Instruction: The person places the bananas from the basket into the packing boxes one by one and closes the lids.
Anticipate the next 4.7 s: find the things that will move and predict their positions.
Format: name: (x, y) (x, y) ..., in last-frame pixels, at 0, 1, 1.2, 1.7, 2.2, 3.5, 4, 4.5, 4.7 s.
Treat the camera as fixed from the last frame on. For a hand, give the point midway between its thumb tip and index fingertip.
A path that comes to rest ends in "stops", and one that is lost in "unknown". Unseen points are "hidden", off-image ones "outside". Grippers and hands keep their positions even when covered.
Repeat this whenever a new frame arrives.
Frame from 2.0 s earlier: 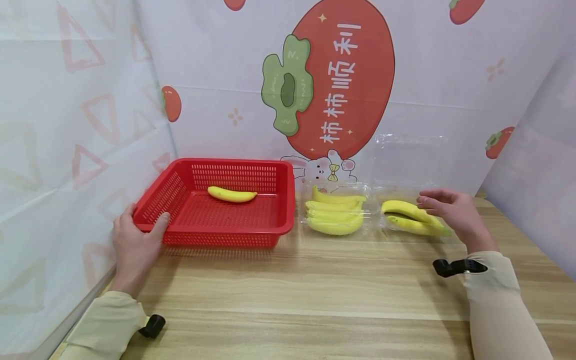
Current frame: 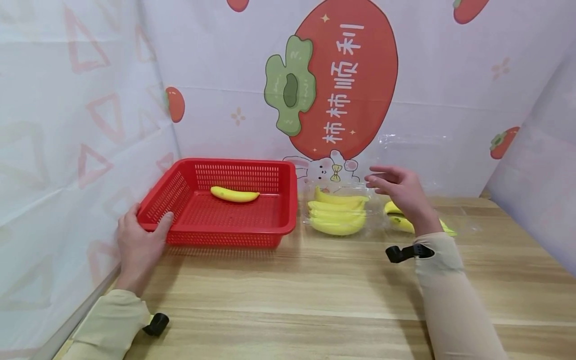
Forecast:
right hand: (371, 172) (328, 164) (320, 163) (304, 162) (286, 161) (265, 174) (260, 173) (255, 174) (250, 176)

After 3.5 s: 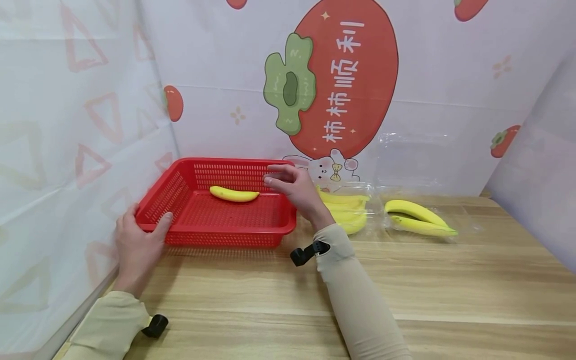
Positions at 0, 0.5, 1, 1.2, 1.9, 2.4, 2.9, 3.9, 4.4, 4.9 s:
yellow banana: (234, 195) (234, 195) (234, 195) (234, 195) (234, 195) (234, 195) (233, 196) (231, 202) (226, 207) (231, 205)
right hand: (265, 173) (260, 173) (255, 173) (250, 175) (239, 161) (232, 162) (232, 186) (234, 206) stops

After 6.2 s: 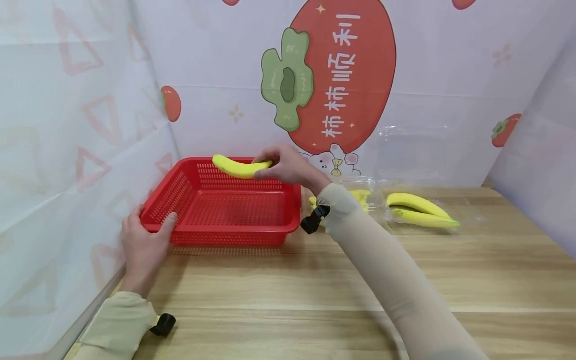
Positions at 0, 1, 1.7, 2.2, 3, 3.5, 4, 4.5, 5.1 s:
yellow banana: (241, 170) (276, 171) (279, 170) (280, 169) (283, 170) (293, 166) (306, 163) (321, 157) (350, 157)
right hand: (252, 172) (288, 173) (292, 172) (293, 171) (295, 171) (305, 167) (317, 165) (333, 160) (361, 160)

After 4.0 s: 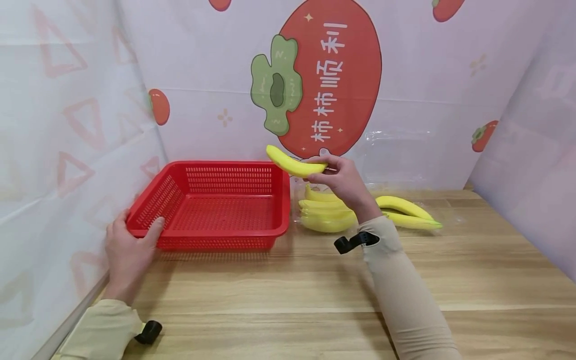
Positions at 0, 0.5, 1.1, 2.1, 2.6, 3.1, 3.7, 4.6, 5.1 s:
yellow banana: (295, 167) (310, 162) (337, 162) (393, 170) (413, 173) (406, 186) (398, 204) stops
right hand: (306, 169) (322, 165) (348, 165) (404, 174) (425, 177) (418, 190) (412, 206) (416, 192) (420, 186)

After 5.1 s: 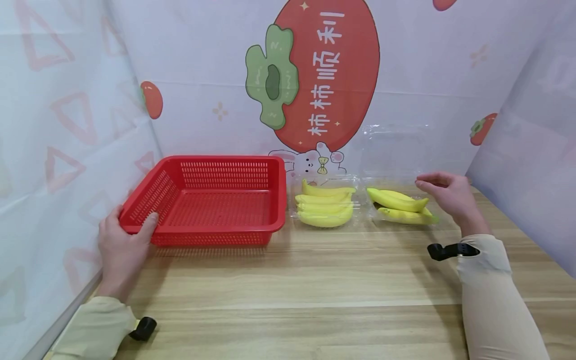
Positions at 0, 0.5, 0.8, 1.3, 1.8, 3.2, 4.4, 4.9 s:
clear plastic clamshell box: (402, 181) (402, 181) (402, 181) (402, 181) (402, 181) (402, 181) (412, 186) (414, 193)
left hand: (133, 209) (132, 210) (137, 199) (273, 155) (366, 146) (377, 167) (394, 157) (399, 186)
right hand: (417, 181) (420, 170) (430, 160) (439, 140) (444, 142) (434, 143) (455, 154) (464, 167)

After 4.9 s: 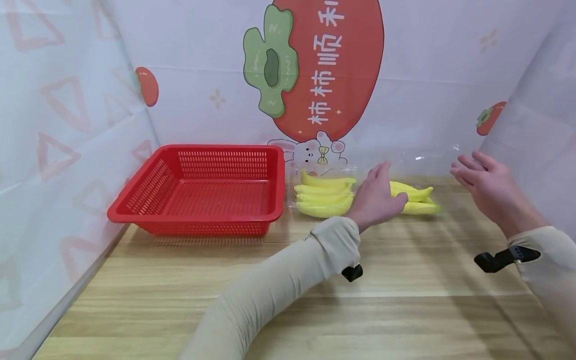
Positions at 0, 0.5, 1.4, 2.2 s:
left hand: (400, 177) (402, 210) (406, 221) (409, 230)
right hand: (469, 157) (469, 186) (466, 196) (464, 195)

